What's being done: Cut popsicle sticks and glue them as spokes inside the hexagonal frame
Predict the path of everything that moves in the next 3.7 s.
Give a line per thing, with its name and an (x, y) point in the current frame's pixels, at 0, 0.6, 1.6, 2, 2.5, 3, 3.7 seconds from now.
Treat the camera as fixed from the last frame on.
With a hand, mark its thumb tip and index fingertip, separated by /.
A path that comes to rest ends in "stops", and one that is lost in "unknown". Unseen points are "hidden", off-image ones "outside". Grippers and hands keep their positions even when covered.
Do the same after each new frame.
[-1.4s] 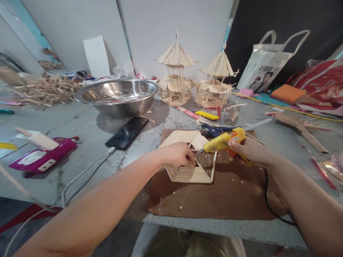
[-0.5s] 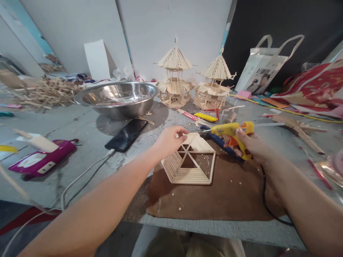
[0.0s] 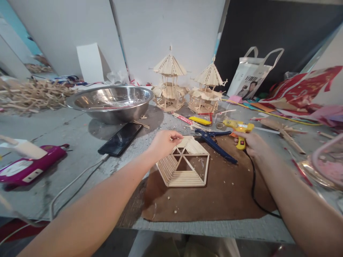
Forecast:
yellow hot glue gun: (240, 129) (240, 128) (231, 125) (235, 128) stops
left hand: (180, 141)/(183, 140) (178, 138)/(181, 138) (176, 138)/(181, 136) (178, 141)/(181, 139) (180, 141)/(179, 145) (178, 141)/(178, 145) (172, 128)/(169, 120)
right hand: (233, 133)/(236, 131) (236, 125)/(237, 126) (234, 127)/(235, 127) (210, 128)/(209, 129) (198, 125)/(197, 126) (197, 128)/(198, 126) (213, 108)/(211, 108)

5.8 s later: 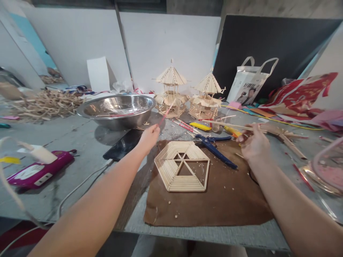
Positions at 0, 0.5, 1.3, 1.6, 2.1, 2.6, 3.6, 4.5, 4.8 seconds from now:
long wooden stick: (228, 125) (198, 142) (185, 121) (191, 127) (211, 144) (199, 132) (211, 140) (200, 170) (200, 170)
long wooden stick: (228, 125) (206, 139) (210, 131) stops
red and clear stick wrapper: (163, 118) (182, 138) stops
left hand: (159, 128)/(158, 125) (185, 149)/(185, 137) (171, 133)/(171, 134) (177, 138)/(177, 139) (188, 150)/(190, 151) (178, 136)/(177, 141) (191, 164)/(190, 167) (187, 171)/(189, 172) (189, 172)/(189, 172)
right hand: (257, 123)/(246, 126) (220, 136)/(211, 137) (227, 133)/(223, 131) (220, 138)/(220, 132) (215, 140)/(212, 143) (226, 134)/(219, 133) (208, 153)/(201, 142) (206, 168)/(206, 173) (205, 169)/(205, 173)

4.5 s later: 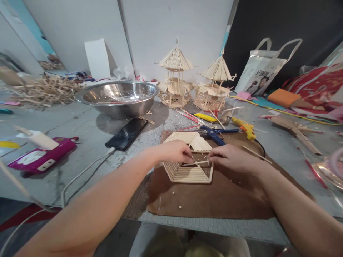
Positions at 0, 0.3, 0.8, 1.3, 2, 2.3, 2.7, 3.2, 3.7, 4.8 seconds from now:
long wooden stick: (205, 161) (204, 162) (205, 165) (205, 165) (203, 165) (200, 165) (198, 166) (198, 166) (197, 166) (201, 152)
left hand: (191, 163)/(192, 163) (192, 163)/(193, 163) (191, 165)/(193, 165) (191, 166)/(193, 166) (191, 166)/(192, 166) (191, 166)/(193, 167) (191, 166)/(192, 167) (191, 166)/(192, 167) (191, 165)/(192, 167) (199, 154)/(192, 157)
right hand: (211, 160)/(211, 165) (210, 161)/(209, 165) (209, 163)/(209, 166) (209, 164)/(209, 167) (208, 166)/(206, 168) (204, 167)/(205, 169) (204, 166)/(207, 168) (203, 165)/(206, 169) (203, 165)/(207, 168) (205, 155)/(209, 159)

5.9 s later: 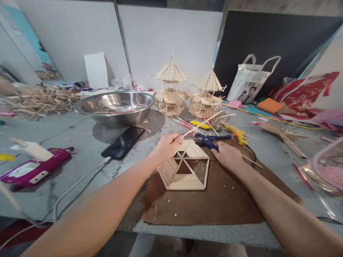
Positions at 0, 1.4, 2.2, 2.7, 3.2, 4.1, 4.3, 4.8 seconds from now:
blue-handled cutter: (210, 143) (219, 139) (205, 144) (201, 147) stops
long wooden stick: (201, 124) (203, 118) (207, 112) (217, 124) stops
left hand: (184, 138)/(180, 147) (189, 139)/(191, 146) (186, 138)/(185, 146) (191, 145)/(193, 150) (191, 147)/(191, 155) (192, 147)/(193, 154) (193, 146)/(192, 154) (193, 145)/(192, 151)
right hand: (213, 149)/(216, 148) (213, 166)/(202, 145) (210, 156)/(207, 140) (208, 161)/(204, 143) (208, 161)/(203, 145) (207, 162)/(204, 149) stops

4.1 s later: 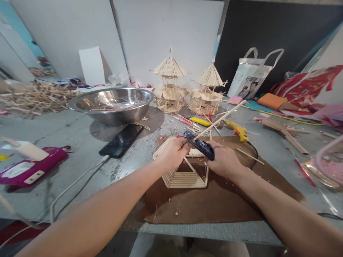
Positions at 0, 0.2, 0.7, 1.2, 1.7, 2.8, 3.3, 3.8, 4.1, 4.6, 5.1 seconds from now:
long wooden stick: (218, 121) (217, 121) (216, 120) (218, 120) (223, 121) (225, 124) (224, 124) (219, 121) (216, 120) (223, 116) (222, 123)
left hand: (193, 144)/(193, 152) (193, 144)/(193, 151) (193, 143)/(192, 148) (193, 141)/(195, 144) (193, 142)/(192, 149) (190, 145)/(192, 148) (192, 143)/(191, 150) (192, 142)/(190, 151) (194, 142)/(191, 150) (195, 143)/(188, 153) (193, 146)/(190, 155)
right hand: (208, 159)/(205, 146) (208, 158)/(205, 147) (208, 157)/(206, 148) (207, 156)/(205, 145) (208, 157)/(202, 140) (209, 161)/(200, 141) (209, 160)/(200, 141) (209, 158)/(204, 140) (210, 158)/(204, 141) (208, 159)/(202, 139) (208, 159)/(201, 141)

